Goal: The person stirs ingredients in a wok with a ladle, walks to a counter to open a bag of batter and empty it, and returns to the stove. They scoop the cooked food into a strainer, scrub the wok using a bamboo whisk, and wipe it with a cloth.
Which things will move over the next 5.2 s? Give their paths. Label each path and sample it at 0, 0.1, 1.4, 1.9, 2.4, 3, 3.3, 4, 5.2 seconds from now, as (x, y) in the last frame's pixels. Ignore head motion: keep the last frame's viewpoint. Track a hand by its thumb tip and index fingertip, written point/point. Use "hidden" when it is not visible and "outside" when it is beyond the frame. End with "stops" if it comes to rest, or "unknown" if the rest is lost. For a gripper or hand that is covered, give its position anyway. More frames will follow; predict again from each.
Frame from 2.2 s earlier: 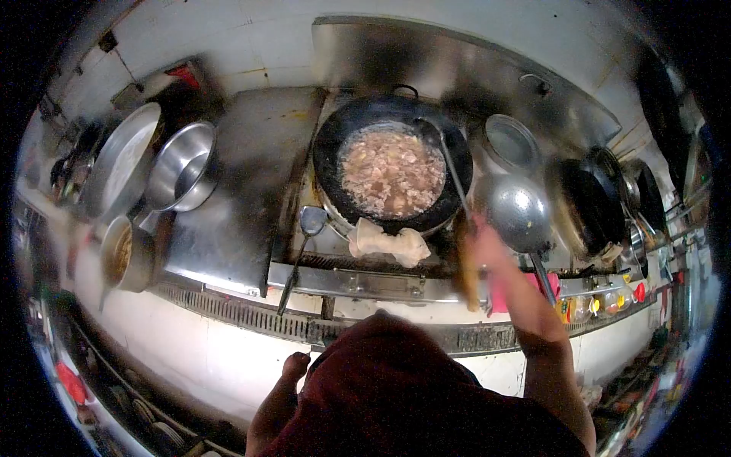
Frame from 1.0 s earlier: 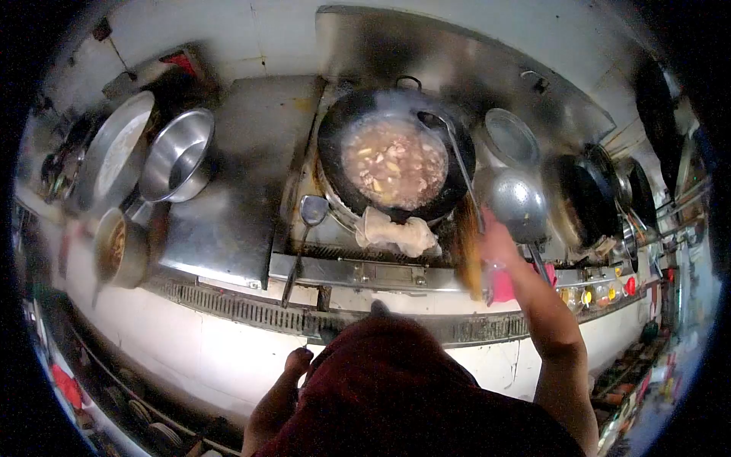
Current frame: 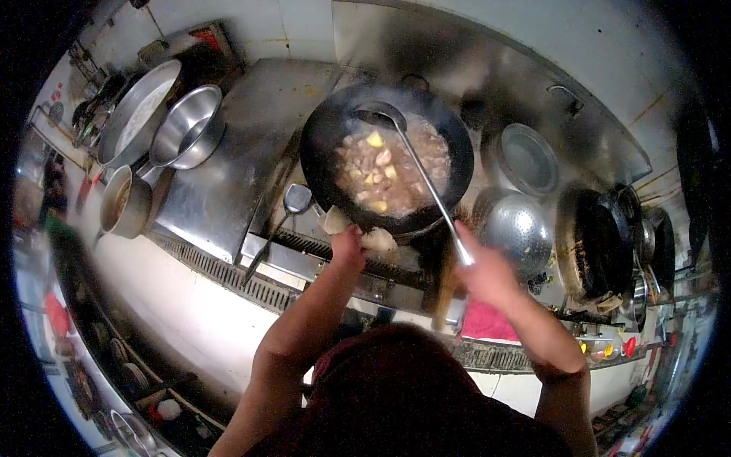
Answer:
large black wok: (387, 159) (387, 159) (381, 195) (430, 212) (465, 216) (480, 214) (480, 210) (497, 180) (533, 173)
long-handled metal ladle: (419, 168) (415, 173) (449, 150) (514, 168) (554, 187) (568, 197) (570, 197) (593, 190) (629, 200)
beige cloth: (359, 232) (361, 236) (352, 282) (413, 307) (441, 304) (451, 299) (453, 298) (476, 277) (504, 283)
left hand: (359, 228)/(355, 228) (360, 229)/(355, 228) (360, 286)/(351, 281) (417, 308)/(406, 303) (451, 306)/(439, 304) (470, 305)/(460, 300) (472, 304)/(463, 301) (502, 296)/(494, 279) (531, 298)/(534, 281)
right hand: (467, 270)/(464, 222) (464, 281)/(463, 234) (453, 197)/(458, 195) (517, 195)/(530, 197) (554, 204)/(566, 210) (568, 213)/(578, 218) (570, 213)/(579, 219) (592, 205)/(600, 212) (631, 222)/(633, 227)

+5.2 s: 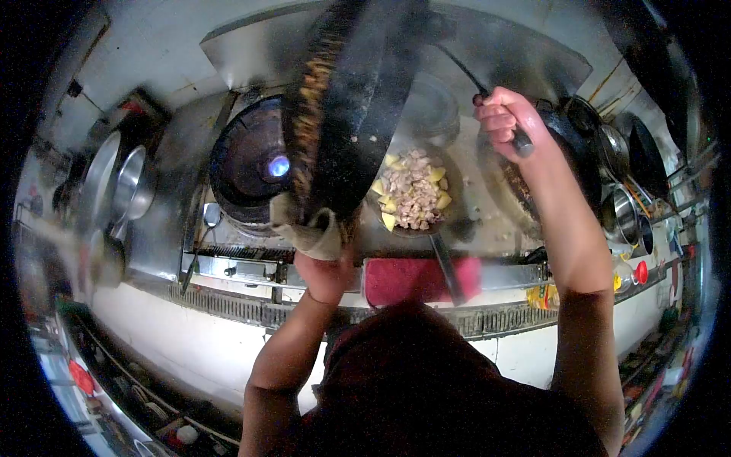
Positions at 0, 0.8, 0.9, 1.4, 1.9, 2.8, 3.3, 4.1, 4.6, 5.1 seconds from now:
large black wok: (352, 109) (256, 171) (255, 168) stops
long-handled metal ladle: (466, 71) (448, 131) (441, 131) (452, 169) (461, 130) (492, 183) (485, 137) (444, 167) (457, 188) (417, 128)
beige cloth: (310, 231) (241, 253) (238, 245) (233, 230) (241, 237) (241, 237) (241, 237) (241, 237) (241, 237) (234, 233)
left hand: (349, 241)/(336, 220) (222, 246)/(224, 235) (221, 237)/(223, 229) (224, 222)/(229, 223) (345, 275)/(356, 275) (435, 286)/(432, 287) (398, 303)/(401, 306) (294, 348)/(291, 349) (217, 253)/(228, 254) (219, 226)/(225, 222)
right hand: (491, 99)/(496, 104) (463, 167)/(467, 165) (455, 154)/(450, 157) (485, 208)/(475, 206) (477, 180)/(486, 173) (540, 221)/(527, 220) (515, 188)/(514, 169) (499, 197)/(488, 199) (481, 265)/(486, 232) (438, 143)/(430, 145)

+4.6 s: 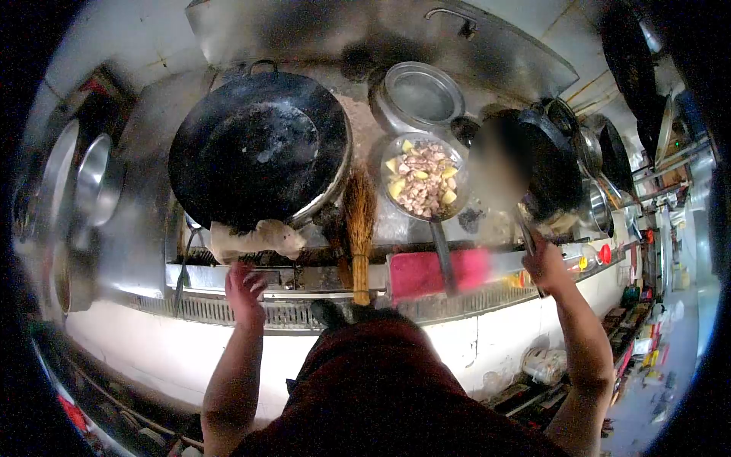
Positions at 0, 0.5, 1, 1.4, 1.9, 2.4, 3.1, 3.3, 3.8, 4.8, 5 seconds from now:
long-handled metal ladle: (503, 190) (454, 128) (417, 130) (303, 200) (433, 107) (440, 112) (300, 192) (382, 178) (508, 212) (440, 88) (444, 93)
beige cloth: (256, 240) (246, 236) (252, 234) (241, 235) stops
left hand: (236, 266)/(247, 264) (230, 230)/(235, 225) (232, 232)/(237, 229) (232, 232)/(235, 229) (231, 233)/(234, 231) (236, 231)/(239, 231) (236, 230)/(238, 229) (235, 231)/(241, 230) (230, 229)/(239, 223) (229, 232)/(232, 226) (230, 232)/(233, 228)
right hand: (526, 257)/(527, 229) (474, 143)/(467, 144) (469, 166)/(434, 157) (351, 262)/(330, 249) (448, 170)/(453, 151) (471, 132)/(463, 133) (323, 276)/(331, 244) (407, 279)/(414, 241) (493, 273)/(506, 251) (455, 109)/(458, 112) (465, 124)/(461, 122)

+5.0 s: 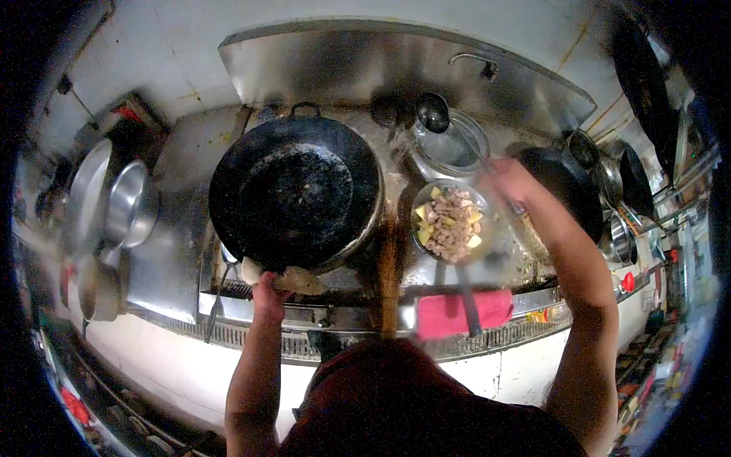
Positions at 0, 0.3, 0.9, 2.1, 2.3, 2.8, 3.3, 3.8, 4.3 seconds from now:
large black wok: (295, 193) (292, 193) (302, 192) (307, 196) (300, 198) (276, 200) (257, 204) stops
long-handled metal ladle: (468, 145) (475, 166) (518, 153) (517, 270) (360, 323) stops
beige cloth: (282, 278) (282, 277) (286, 277) (285, 277) (284, 277) (275, 275) (255, 277) stops
bamboo whisk: (389, 272) (389, 272) (389, 272) (389, 272) (389, 272) (388, 271) (301, 229) (304, 217) (299, 187)
right hand: (487, 179)/(484, 176) (491, 207)/(491, 204) (529, 164)/(524, 165) (504, 314)/(504, 305) (498, 305)/(505, 296) (392, 324)/(399, 311) (323, 239)/(322, 222) (321, 221)/(314, 213) (312, 203)/(310, 193)

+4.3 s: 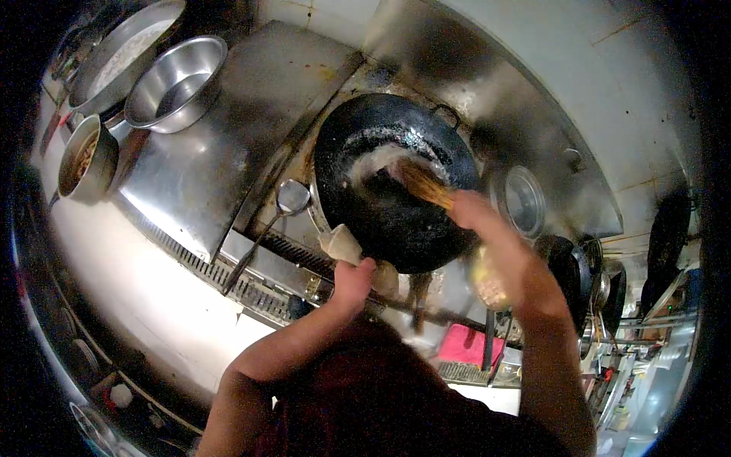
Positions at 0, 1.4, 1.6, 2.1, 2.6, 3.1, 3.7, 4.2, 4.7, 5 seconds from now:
bamboo whisk: (425, 185) (451, 191) (406, 165) (456, 214) (377, 221) (414, 174) (454, 169) (451, 213) (433, 223) (404, 167)
left hand: (370, 262)/(364, 258) (369, 259)/(363, 253) (367, 257)/(362, 253) (357, 255)/(360, 255) (355, 255)/(360, 250) (357, 254)/(357, 251) (368, 260)/(361, 249) (371, 263)/(364, 254) stops
right hand: (450, 217)/(446, 204) (480, 222)/(475, 212) (425, 198)/(425, 182) (484, 237)/(485, 232) (410, 245)/(400, 227) (429, 204)/(428, 191) (480, 204)/(480, 194) (485, 235)/(476, 227) (471, 245)/(462, 231) (426, 199)/(422, 184)

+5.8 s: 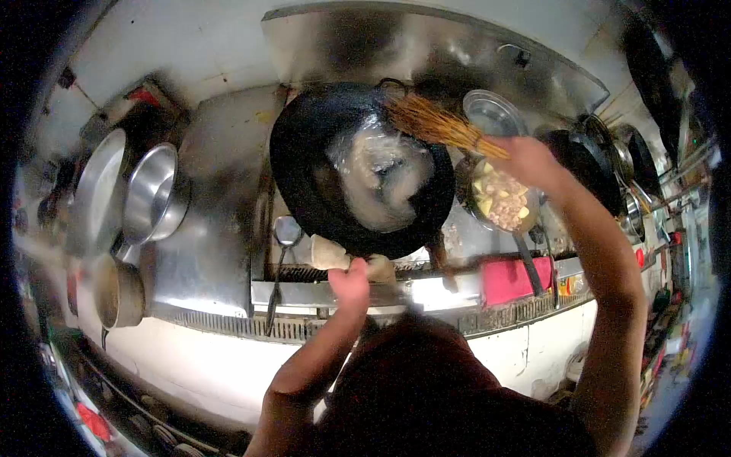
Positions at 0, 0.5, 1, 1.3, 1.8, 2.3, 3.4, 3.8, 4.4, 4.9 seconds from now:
large black wok: (362, 170) (429, 142) (477, 143) (410, 154) (380, 170) (390, 164) (375, 167) (364, 169) (353, 171) (352, 170)
long-handled metal ladle: (553, 265) (553, 265) (553, 265) (553, 265) (553, 265) (554, 234) (548, 148) (532, 175) (397, 229) (454, 212)
beige cloth: (346, 259) (395, 235) (450, 240) (366, 241) (353, 254) (369, 251) (356, 253) stops
bamboo whisk: (443, 126) (454, 121) (464, 131) (455, 129) (470, 239) (469, 251) stops
left hand: (360, 260)/(357, 259) (428, 247)/(420, 245) (477, 258)/(468, 251) (377, 244)/(363, 239) (346, 246)/(336, 245) (357, 243)/(359, 242) (353, 249)/(344, 247) (358, 247)/(351, 246) (361, 246)/(358, 244) (359, 244)/(359, 245)
right hand: (498, 165)/(490, 142) (496, 159)/(489, 140) (504, 179)/(506, 175) (496, 181)/(498, 164) (493, 281)/(496, 267) (555, 280)/(556, 283) (565, 161)/(561, 165) (590, 226)/(580, 229) (470, 282)/(461, 274) (491, 280)/(486, 264)

